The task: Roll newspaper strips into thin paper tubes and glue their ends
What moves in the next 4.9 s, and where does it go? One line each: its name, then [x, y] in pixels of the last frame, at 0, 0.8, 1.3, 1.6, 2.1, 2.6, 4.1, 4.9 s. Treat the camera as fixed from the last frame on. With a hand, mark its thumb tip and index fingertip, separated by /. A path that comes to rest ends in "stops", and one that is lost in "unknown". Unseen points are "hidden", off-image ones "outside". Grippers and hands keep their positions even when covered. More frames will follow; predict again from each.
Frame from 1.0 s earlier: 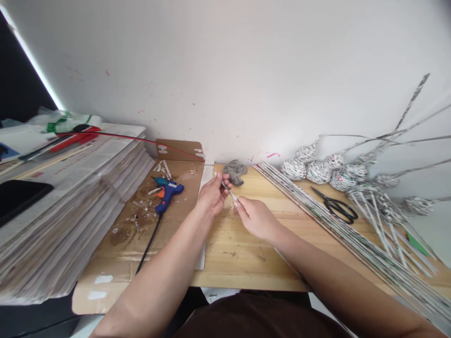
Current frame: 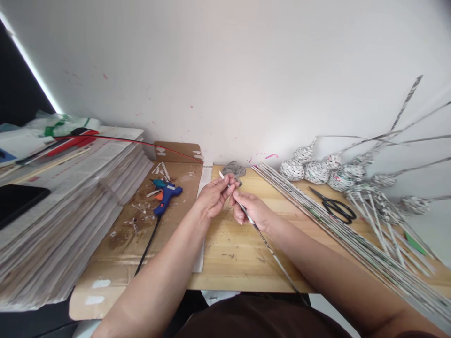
left hand: [229, 179]/[232, 176] [228, 176]/[229, 175] [227, 176]/[227, 175] [223, 176]/[227, 175] [217, 172]/[223, 173] [217, 172]/[223, 174] [210, 168]/[216, 170] [212, 168]/[218, 170]
right hand: [234, 190]/[233, 204] [229, 188]/[227, 197] [230, 196]/[230, 206] [237, 198]/[230, 212] [236, 201]/[232, 211] [229, 196]/[225, 207] [245, 210]/[240, 225] [237, 204]/[235, 218]

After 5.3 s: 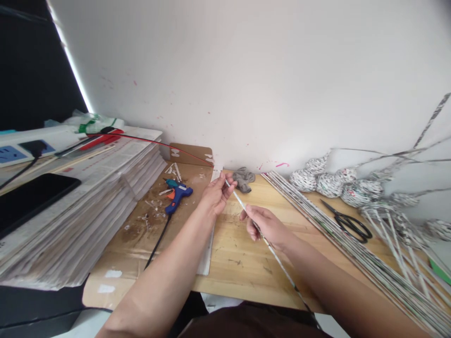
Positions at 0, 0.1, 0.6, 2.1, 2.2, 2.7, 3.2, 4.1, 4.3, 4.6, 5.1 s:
rolled newspaper tube: [273, 252] [276, 251] [277, 249] [274, 252] [272, 252] [272, 253] [287, 276] [237, 302] [230, 296] [222, 289] [206, 285]
left hand: [224, 173]/[230, 175] [225, 174]/[230, 175] [227, 176]/[232, 176] [225, 176]/[231, 175] [226, 176]/[231, 176] [230, 176]/[236, 175] [228, 193]/[234, 188] [186, 227]/[192, 222] [179, 229]/[185, 224] [173, 227]/[179, 223] [166, 230]/[174, 226]
right hand: [247, 206]/[244, 218] [247, 205]/[245, 217] [248, 202]/[247, 216] [245, 207]/[241, 220] [243, 207]/[241, 219] [245, 204]/[242, 216] [251, 223]/[244, 240] [204, 252]/[204, 273] [196, 258]/[202, 270] [193, 254]/[196, 266] [187, 238]/[190, 245]

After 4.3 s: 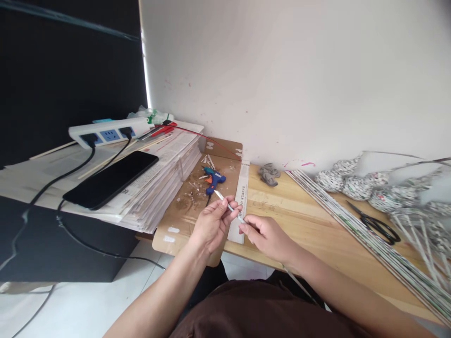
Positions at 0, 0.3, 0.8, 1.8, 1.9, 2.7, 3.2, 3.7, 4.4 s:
rolled newspaper tube: [271, 253] [264, 247] [251, 243] [252, 243] [250, 244] [248, 245] [241, 242] [237, 240] [239, 234]
blue hot glue gun: [216, 179] [216, 179] [216, 179] [216, 179] [216, 179] [216, 179] [214, 177] [224, 177] [247, 177]
left hand: [227, 202]/[232, 199] [223, 200]/[227, 198] [218, 201]/[223, 199] [224, 202]/[227, 201] [222, 202]/[224, 200] [217, 202]/[217, 198] [206, 204]/[204, 203] [204, 202]/[204, 198] [206, 187]/[207, 184]
right hand: [243, 223]/[244, 235] [240, 220]/[240, 232] [235, 209]/[234, 216] [208, 193]/[214, 200] [207, 195]/[211, 202] [211, 195]/[214, 198] [211, 178]/[218, 193] unknown

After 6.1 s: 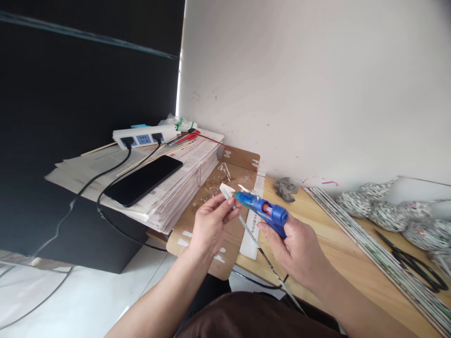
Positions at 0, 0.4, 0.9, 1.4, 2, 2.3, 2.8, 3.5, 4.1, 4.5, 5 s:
rolled newspaper tube: [261, 251] [259, 250] [256, 250] [256, 251] [256, 254] [256, 254] [256, 254] [255, 252] [255, 257] [248, 251] [251, 252]
blue hot glue gun: [268, 211] [269, 206] [260, 211] [259, 211] [269, 196] [267, 206] [260, 212] [259, 212] [248, 190] [259, 193] [257, 211]
left hand: [234, 201]/[232, 195] [231, 200]/[230, 195] [228, 200]/[227, 196] [227, 201]/[226, 197] [226, 203]/[226, 198] [225, 202]/[225, 198] [226, 201]/[225, 197] [226, 201]/[226, 198] [226, 205]/[224, 200] [218, 202]/[218, 198] [222, 201]/[221, 198]
right hand: [263, 227]/[264, 221] [264, 221]/[263, 214] [256, 226]/[256, 216] [257, 225]/[257, 216] [263, 210]/[261, 212] [262, 222]/[260, 226] [257, 228]/[257, 225] [257, 226]/[258, 222] [248, 187]/[244, 205] [253, 204]/[245, 209] [251, 230]/[252, 228]

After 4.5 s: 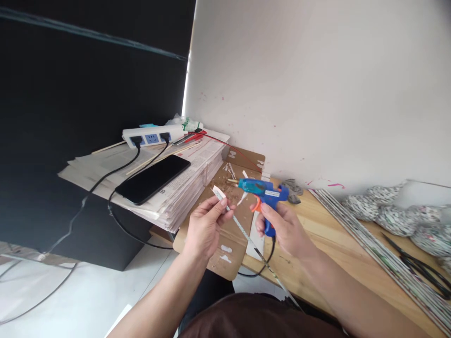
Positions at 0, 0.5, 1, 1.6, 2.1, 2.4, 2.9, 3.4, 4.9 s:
rolled newspaper tube: [257, 252] [261, 253] [262, 254] [264, 255] [263, 254] [264, 256] [262, 258] [284, 259] [365, 295]
blue hot glue gun: [268, 194] [267, 212] [267, 213] [266, 215] [269, 213] [269, 188] [239, 187] [239, 192] [239, 192]
left hand: [227, 202]/[226, 198] [231, 201]/[229, 198] [233, 202]/[232, 199] [233, 203]/[233, 200] [234, 203]/[233, 200] [233, 204]/[231, 202] [231, 211]/[227, 206] [252, 207]/[249, 204] [314, 226]/[305, 223]
right hand: [262, 205]/[253, 210] [261, 231]/[261, 229] [263, 231]/[264, 228] [263, 232]/[265, 229] [265, 230]/[268, 227] [266, 193]/[258, 206] [235, 184]/[239, 205] [262, 235]/[260, 239] [329, 252]/[331, 272]

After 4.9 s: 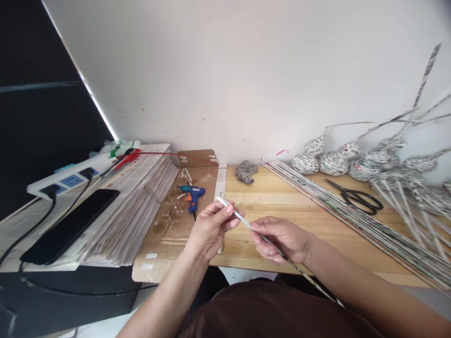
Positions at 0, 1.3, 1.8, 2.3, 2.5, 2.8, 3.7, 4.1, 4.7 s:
rolled newspaper tube: [279, 252] [294, 258] [295, 258] [305, 253] [308, 248] [333, 231] [337, 212] hidden hidden
left hand: [234, 207]/[232, 206] [251, 213]/[246, 215] [254, 210]/[256, 208] [253, 209]/[251, 209] [247, 204]/[245, 202] [237, 207]/[236, 200] [197, 241]/[208, 229] [174, 249]/[189, 232] [178, 226]/[181, 219]
right hand: [252, 224]/[257, 241] [271, 233]/[282, 257] [273, 237]/[271, 250] [279, 239]/[276, 247] [289, 238]/[284, 242] [321, 223]/[311, 221] [303, 186]/[299, 185] [269, 207]/[268, 211] [237, 213]/[233, 215]

